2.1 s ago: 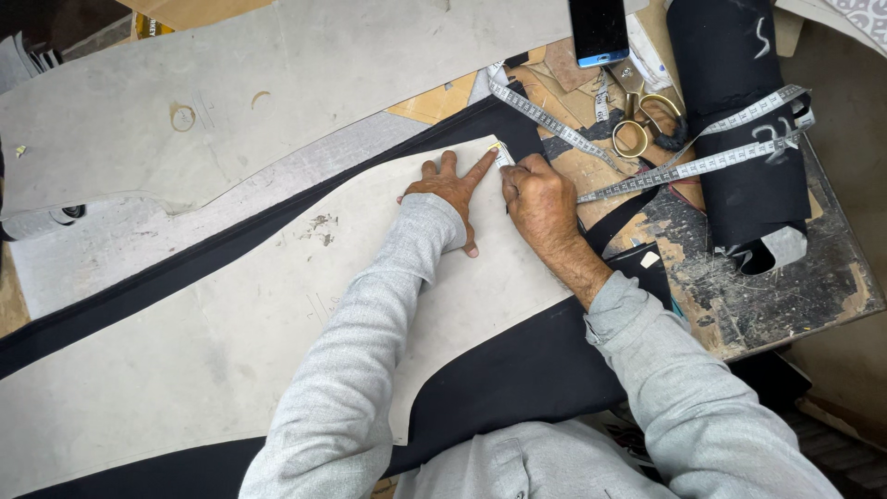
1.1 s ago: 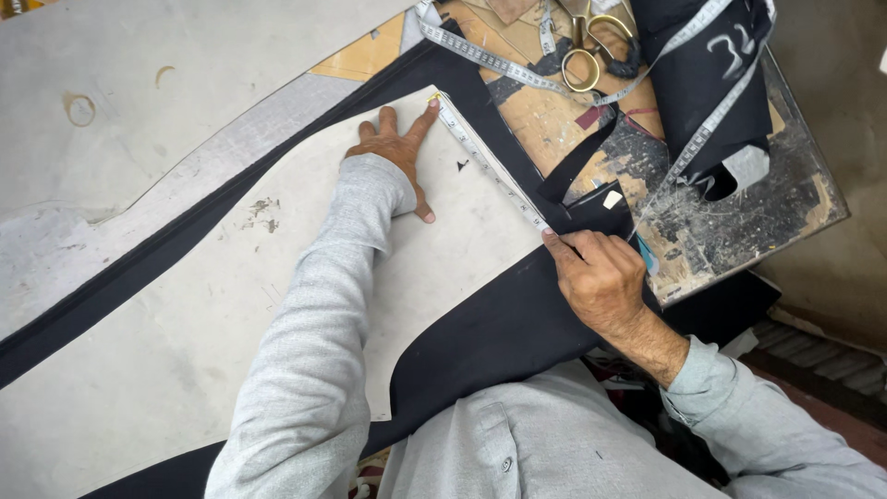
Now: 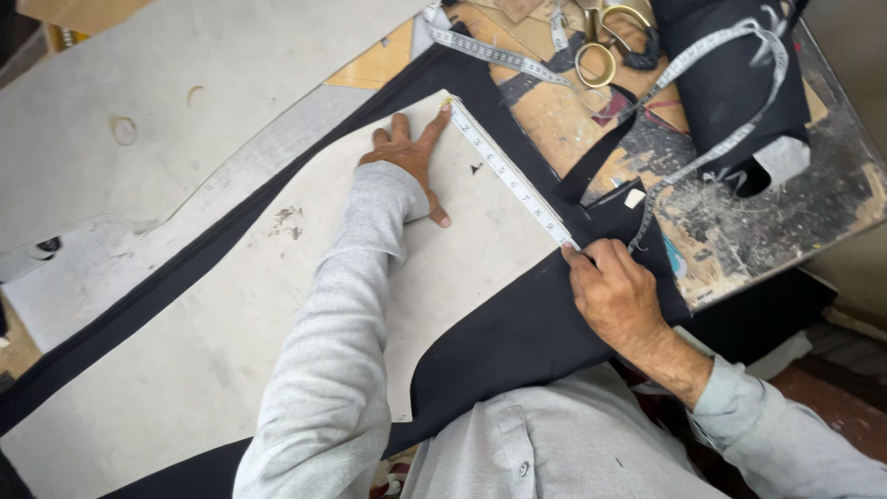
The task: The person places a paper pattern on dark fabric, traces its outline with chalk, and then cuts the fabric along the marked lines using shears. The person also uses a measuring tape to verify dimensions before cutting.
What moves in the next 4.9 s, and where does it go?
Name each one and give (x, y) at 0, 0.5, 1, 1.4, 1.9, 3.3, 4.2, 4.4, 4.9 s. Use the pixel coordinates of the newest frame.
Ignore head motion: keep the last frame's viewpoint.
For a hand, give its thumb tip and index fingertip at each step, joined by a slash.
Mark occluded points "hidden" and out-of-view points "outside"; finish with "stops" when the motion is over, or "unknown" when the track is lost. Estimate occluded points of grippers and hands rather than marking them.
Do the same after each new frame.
white measuring tape: (654, 194) (654, 198) (653, 198) (655, 197) (655, 196) (671, 123) stops
small white tailor's chalk: (633, 198) (633, 198) (633, 198) (633, 198) (633, 198) (650, 182) (422, 378) hidden hidden
left hand: (443, 230)/(450, 108) (443, 231)/(449, 111) (444, 229)/(448, 110) (446, 229)/(453, 109) (446, 229)/(454, 111) (479, 262)/(526, 211) (412, 390)/(404, 369) (420, 378)/(412, 360) (420, 379)/(417, 362)
right hand: (571, 260)/(569, 246) (571, 267)/(568, 245) (572, 266)/(567, 245) (573, 264)/(570, 246) (574, 262)/(571, 247) (650, 188)/(634, 172) (442, 363)/(429, 374) (435, 369)/(427, 380) (434, 387)/(427, 388)

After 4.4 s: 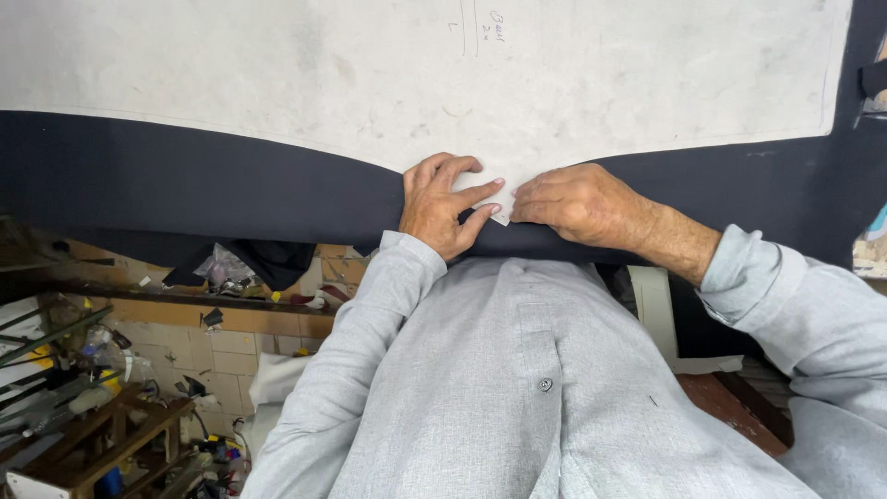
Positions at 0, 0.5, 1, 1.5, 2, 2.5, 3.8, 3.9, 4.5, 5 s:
small white tailor's chalk: hidden hidden hidden hidden (573, 169) (761, 149) (577, 217) (529, 220) (512, 224) (484, 206)
left hand: (496, 211)/(498, 189) (494, 212)/(501, 194) (493, 217)/(496, 200) (492, 214)/(496, 198) (485, 218)/(488, 201) (465, 225)/(467, 206) (401, 184)/(406, 170) (336, 164)/(343, 154) (321, 147)/(323, 137) (326, 148)/(330, 138)
right hand: (533, 208)/(518, 213) (518, 224)/(509, 222) (537, 211)/(531, 216) (521, 227)/(514, 220) (590, 169)/(578, 171) (784, 153)/(772, 151) (583, 222)/(588, 208) (530, 230)/(533, 222) (516, 228)/(515, 228) (490, 212)/(489, 211)

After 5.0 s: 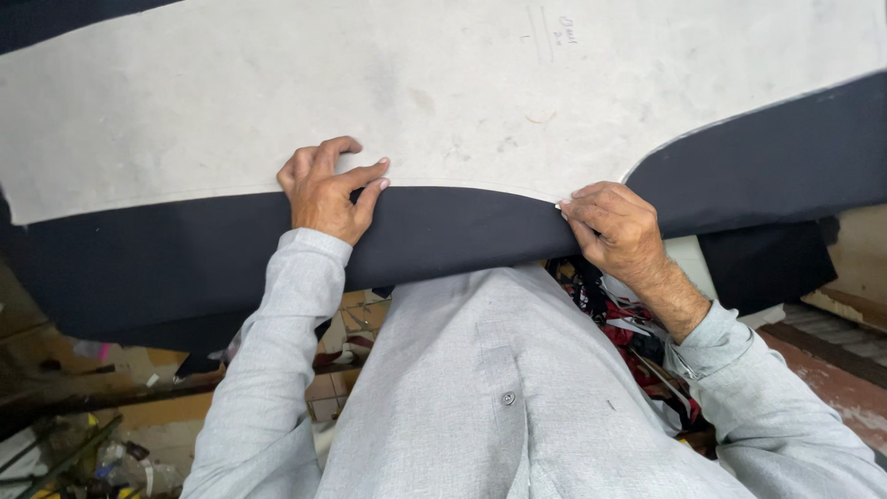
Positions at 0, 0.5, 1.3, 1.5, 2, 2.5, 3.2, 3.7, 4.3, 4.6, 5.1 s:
small white tailor's chalk: (559, 205) (445, 184) (367, 184) (325, 186) (221, 189) (202, 193) (175, 198) (129, 206) (70, 221) (359, 181) hidden
left hand: (384, 185)/(386, 174) (356, 171)/(393, 151) (199, 152)/(210, 110) (208, 150)/(218, 107) (179, 140)/(209, 79) (159, 135)/(214, 76) (165, 141)/(207, 70) (166, 138)/(208, 71) (156, 139)/(199, 71) (143, 142)/(191, 75) (250, 192)/(228, 131)
right hand: (566, 209)/(567, 208) (453, 188)/(451, 187) (375, 190)/(370, 185) (336, 192)/(327, 186) (231, 194)/(223, 192) (209, 197)/(195, 198) (183, 201)/(181, 204) (145, 210)/(133, 208) (94, 225)/(82, 223) (378, 159)/(363, 175) (653, 136)/(694, 145)

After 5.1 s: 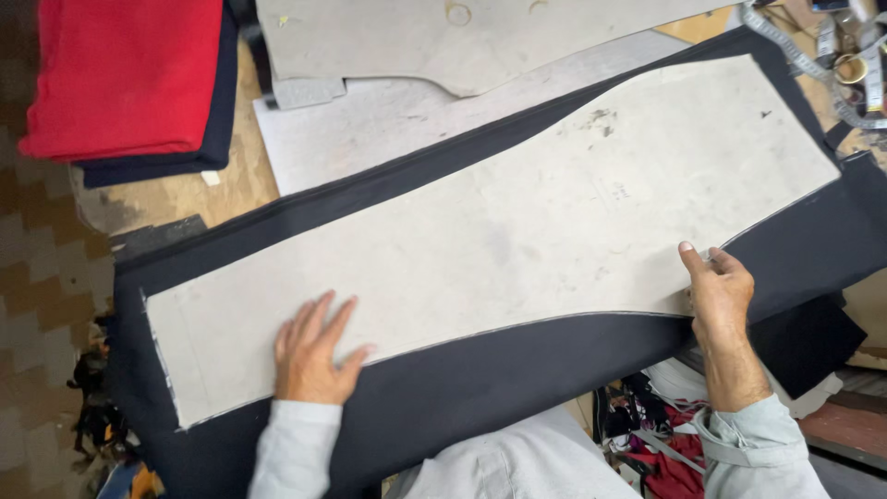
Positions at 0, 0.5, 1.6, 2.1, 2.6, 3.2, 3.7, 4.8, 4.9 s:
white measuring tape: (838, 80) (838, 80) (838, 80) (838, 80) (838, 80) (853, 100) (832, 146) (434, 304) (443, 277)
off-white paper trouser pattern: (499, 238) (499, 238) (621, 149) hidden hidden hidden hidden hidden hidden
left hand: (368, 350)/(352, 300) (404, 358)/(367, 316) (449, 332)/(397, 288) (444, 332)/(393, 301) (451, 316)/(401, 282) (477, 320)/(416, 286) (578, 314)/(514, 254) unknown
right hand: (688, 244)/(718, 245) (713, 242)/(720, 245) outside outside outside (817, 116)/(855, 101) (711, 286)/(693, 286) (635, 313)/(620, 313) (652, 306)/(635, 303)

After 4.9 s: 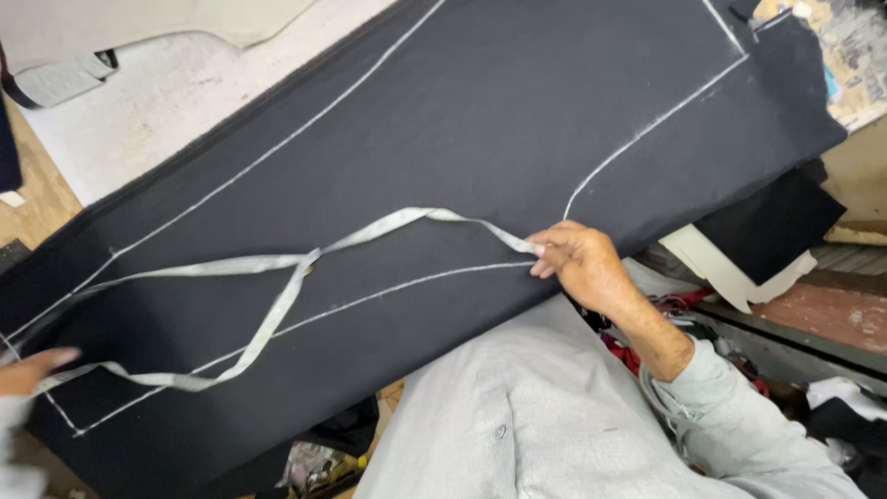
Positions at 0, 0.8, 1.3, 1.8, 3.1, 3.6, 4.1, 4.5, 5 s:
white measuring tape: (284, 262) (249, 257) (243, 257) (226, 278) (208, 270) (205, 274) (196, 253) (201, 257) (222, 245)
left hand: (172, 335)/(129, 260) (525, 255)/(515, 254) (516, 256)/(508, 257) (432, 267)/(421, 271) (383, 277)/(372, 285) (359, 289)/(354, 295) (302, 321)/(289, 317) (256, 346)/(251, 329) (248, 353)/(237, 328)
right hand: (537, 247)/(521, 245) (582, 240)/(577, 231) (551, 289)/(539, 257) (537, 283)/(525, 247) (441, 295)/(471, 249) (401, 314)/(417, 271) (384, 330)/(385, 273) (365, 330)/(372, 279) (371, 327)/(379, 275)

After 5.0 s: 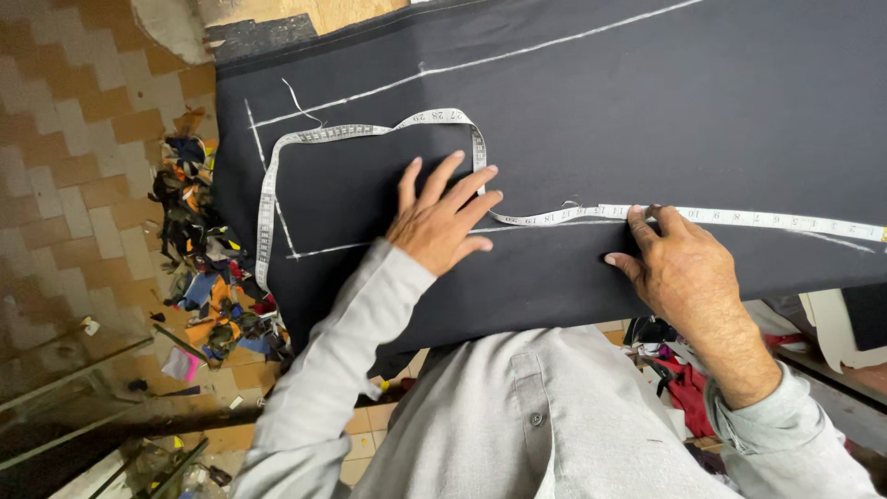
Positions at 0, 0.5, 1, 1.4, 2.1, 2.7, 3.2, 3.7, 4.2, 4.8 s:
white measuring tape: (457, 116) (465, 230) (473, 223) (468, 221) (427, 227) (407, 230) (401, 230) (402, 230) (470, 227) (731, 271)
left hand: (484, 239)/(482, 209) (435, 223)/(420, 227) (435, 227)/(422, 222) (442, 221)/(428, 218) (369, 241)/(369, 228) (314, 237)/(320, 232) (321, 248)/(315, 239) (313, 238)/(315, 237) (395, 276)/(390, 264) (644, 311)/(662, 252)
right hand: (607, 257)/(636, 207) (601, 261)/(627, 206) (589, 266)/(619, 210) (483, 293)/(496, 217) (462, 292)/(462, 213) (464, 281)/(455, 212) (466, 279)/(457, 214) (465, 280)/(456, 213) (467, 300)/(492, 172) outside/(840, 229)

